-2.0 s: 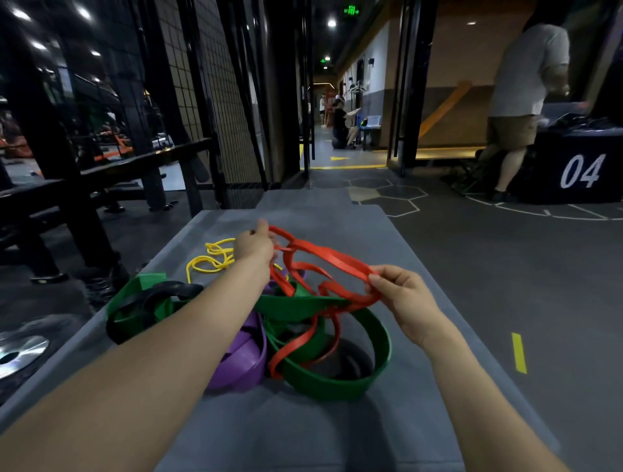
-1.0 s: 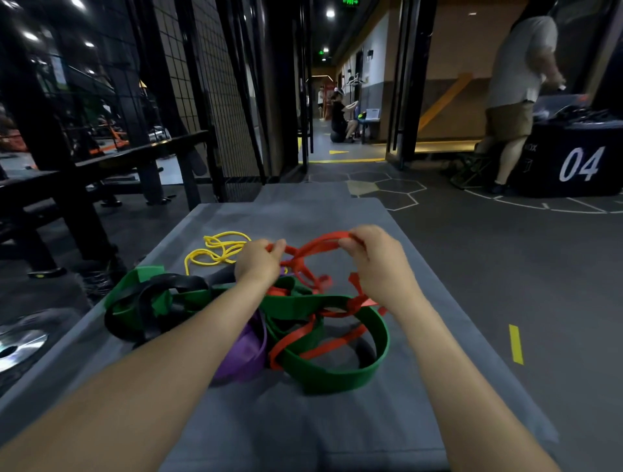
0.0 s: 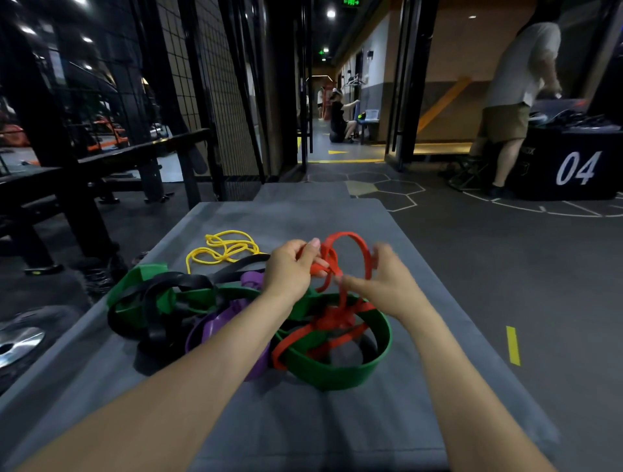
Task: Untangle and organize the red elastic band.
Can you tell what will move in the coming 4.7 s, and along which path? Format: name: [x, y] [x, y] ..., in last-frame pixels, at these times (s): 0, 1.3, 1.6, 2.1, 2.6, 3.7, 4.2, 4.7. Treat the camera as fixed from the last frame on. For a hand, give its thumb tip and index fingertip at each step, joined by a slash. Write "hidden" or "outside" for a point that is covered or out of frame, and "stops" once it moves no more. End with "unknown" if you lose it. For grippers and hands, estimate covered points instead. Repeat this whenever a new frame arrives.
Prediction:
red elastic band: [337, 297] [360, 305] [354, 318] [340, 321] [358, 332] [357, 324] [370, 272] [386, 281]
wide green elastic band: [307, 336] [307, 336] [307, 336] [282, 312] [292, 310] [300, 273] [294, 290] [277, 275]
left hand: [314, 237]/[321, 255] [265, 233]/[280, 244] [267, 223]/[283, 233] [274, 183]/[300, 186] [289, 232]/[275, 230] [297, 270]/[281, 241] [285, 260]/[261, 239] [381, 339]/[381, 311]
right hand: [333, 284]/[353, 255] [430, 254]/[422, 259] [423, 294]/[426, 291] [289, 279]/[296, 279] [330, 308]/[330, 301] [310, 306]/[315, 298] [377, 237]/[372, 228] [394, 239]/[389, 233]

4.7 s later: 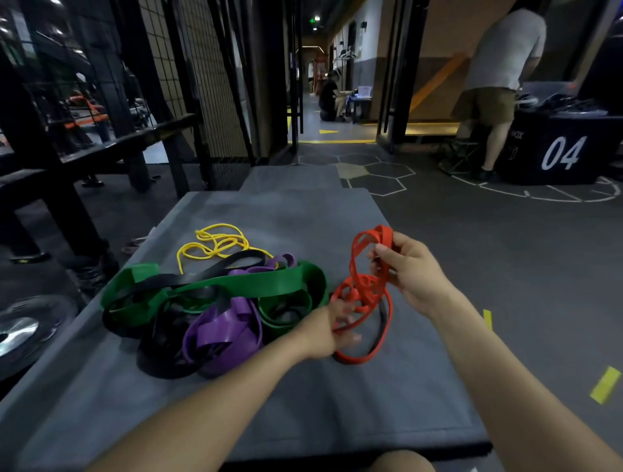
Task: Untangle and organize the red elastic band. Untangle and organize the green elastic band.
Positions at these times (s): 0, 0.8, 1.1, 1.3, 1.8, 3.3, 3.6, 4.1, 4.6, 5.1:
red elastic band: [365, 290] [352, 318] [353, 304] [359, 253] [344, 217] [347, 236] stops
wide green elastic band: [253, 290] [253, 290] [253, 290] [253, 290] [253, 290] [223, 302] [219, 308] [263, 309] [241, 310] [223, 305]
black elastic band: [170, 326] [170, 326] [170, 326] [170, 326] [170, 326] [170, 326] [170, 326] [170, 326] [170, 326] [157, 348]
left hand: [361, 338]/[363, 311] [321, 315]/[328, 309] [318, 284]/[323, 278] [319, 243]/[321, 234] [317, 222]/[312, 209] [238, 333]/[244, 316] [241, 334]/[244, 307] [222, 340]/[202, 307] [203, 321]/[207, 311] [176, 300]/[164, 282]
right hand: [375, 248]/[369, 244] [340, 310]/[381, 297] [351, 286]/[366, 288] [351, 236]/[364, 240] [346, 209]/[355, 213] [259, 303]/[270, 265] [262, 304]/[270, 298] [334, 269]/[338, 275] [294, 295]/[290, 273] [244, 295]/[248, 276]

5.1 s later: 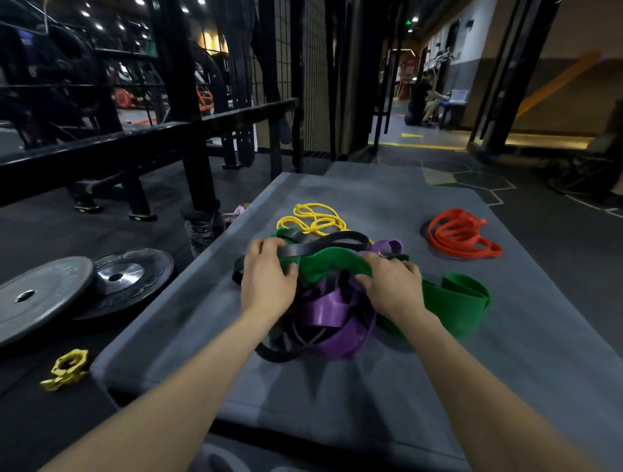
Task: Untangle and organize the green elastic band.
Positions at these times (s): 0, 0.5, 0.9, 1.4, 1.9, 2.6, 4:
wide green elastic band: [355, 271] [385, 260] [426, 236] [507, 134] [485, 170] [299, 295] [258, 297]
black elastic band: [282, 302] [284, 287] [307, 240] [351, 205] [352, 256] [291, 324] [288, 338]
purple elastic band: [336, 313] [336, 313] [336, 313] [434, 341] [513, 371] [367, 353] [367, 353]
left hand: [292, 261]/[282, 240] [292, 228]/[293, 226] [339, 149]/[351, 139] [413, 3]/[417, 12] [373, 101]/[371, 109] [232, 245]/[228, 259] [215, 265]/[198, 251]
right hand: [358, 271]/[362, 253] [381, 257]/[381, 239] [440, 228]/[437, 211] [580, 117]/[567, 89] [553, 129]/[535, 110] [355, 251]/[343, 240] [246, 284]/[266, 277]

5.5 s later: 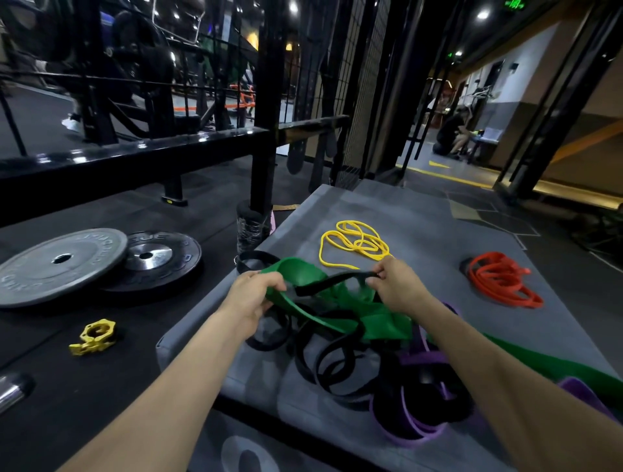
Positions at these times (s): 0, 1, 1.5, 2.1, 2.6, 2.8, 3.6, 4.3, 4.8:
wide green elastic band: [350, 307] [369, 306] [355, 290] [350, 298] [387, 306] [404, 310] [422, 301] [422, 301] [384, 295]
black elastic band: [326, 341] [340, 339] [310, 339] [342, 311] [404, 295] [414, 306] [431, 263] [472, 241] [497, 299]
left hand: [285, 288]/[278, 281] [269, 287]/[268, 276] [256, 295]/[254, 281] [275, 281]/[268, 266] [299, 270]/[278, 258] [314, 273]/[281, 232] [398, 207]/[400, 213] [469, 123]/[474, 137] [409, 286]/[409, 279]
right hand: [367, 275]/[371, 276] [435, 283]/[429, 271] [290, 293]/[290, 284] [381, 232]/[379, 229] [522, 200]/[523, 191] [509, 222]/[512, 216] [527, 193]/[549, 197] [450, 191]/[460, 197] [513, 251]/[530, 270]

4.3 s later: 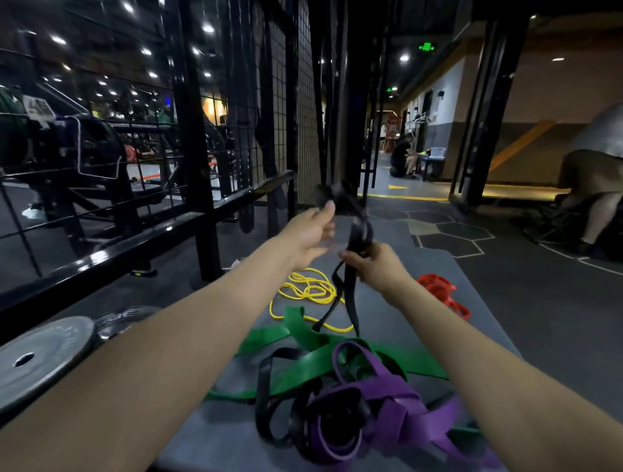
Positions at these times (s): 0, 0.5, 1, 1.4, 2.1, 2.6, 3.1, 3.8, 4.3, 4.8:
wide green elastic band: [311, 352] [309, 345] [300, 345] [305, 314] [284, 306] [280, 280] [299, 287] [366, 293] [386, 296] [416, 251]
black elastic band: [336, 302] [388, 334] [389, 343] [344, 348] [328, 356] [321, 362] [309, 376] stops
left hand: [333, 204]/[338, 215] [338, 330]/[341, 322] [315, 352]/[323, 343] [286, 261]/[286, 262] [239, 221]/[249, 223] [236, 194]/[244, 197] [249, 236]/[260, 235] [346, 222]/[351, 228] [359, 222]/[372, 228] [396, 292]/[360, 261]
right hand: [337, 253]/[347, 256] [407, 285]/[421, 300] [412, 299]/[424, 311] [423, 280]/[437, 292] [372, 288]/[386, 299] [329, 330]/[346, 309] [372, 245]/[356, 248] [396, 262]/[387, 260] [384, 249]/[389, 255] [411, 144]/[414, 158]

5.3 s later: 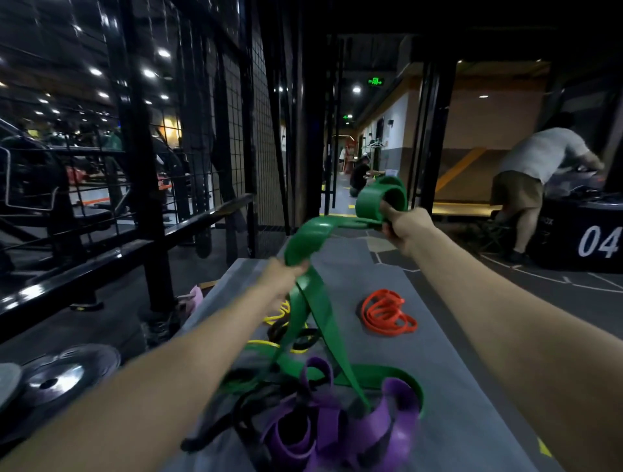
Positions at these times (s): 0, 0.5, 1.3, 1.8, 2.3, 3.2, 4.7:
wide green elastic band: [321, 272] [321, 231] [372, 309] [389, 326] [386, 342] [364, 298] [336, 315]
black elastic band: [258, 404] [258, 404] [258, 404] [258, 404] [258, 404] [267, 390] [299, 379]
left hand: [312, 264]/[308, 269] [301, 160]/[308, 160] [362, 260]/[357, 260] [406, 280]/[398, 284] [419, 278]/[407, 289] [337, 284]/[341, 281] [326, 280]/[313, 275]
right hand: [378, 200]/[389, 211] [341, 234]/[333, 244] [394, 321]/[385, 323] [412, 318]/[398, 330] [391, 331]/[391, 328] [438, 249]/[429, 263] [303, 365]/[314, 355]

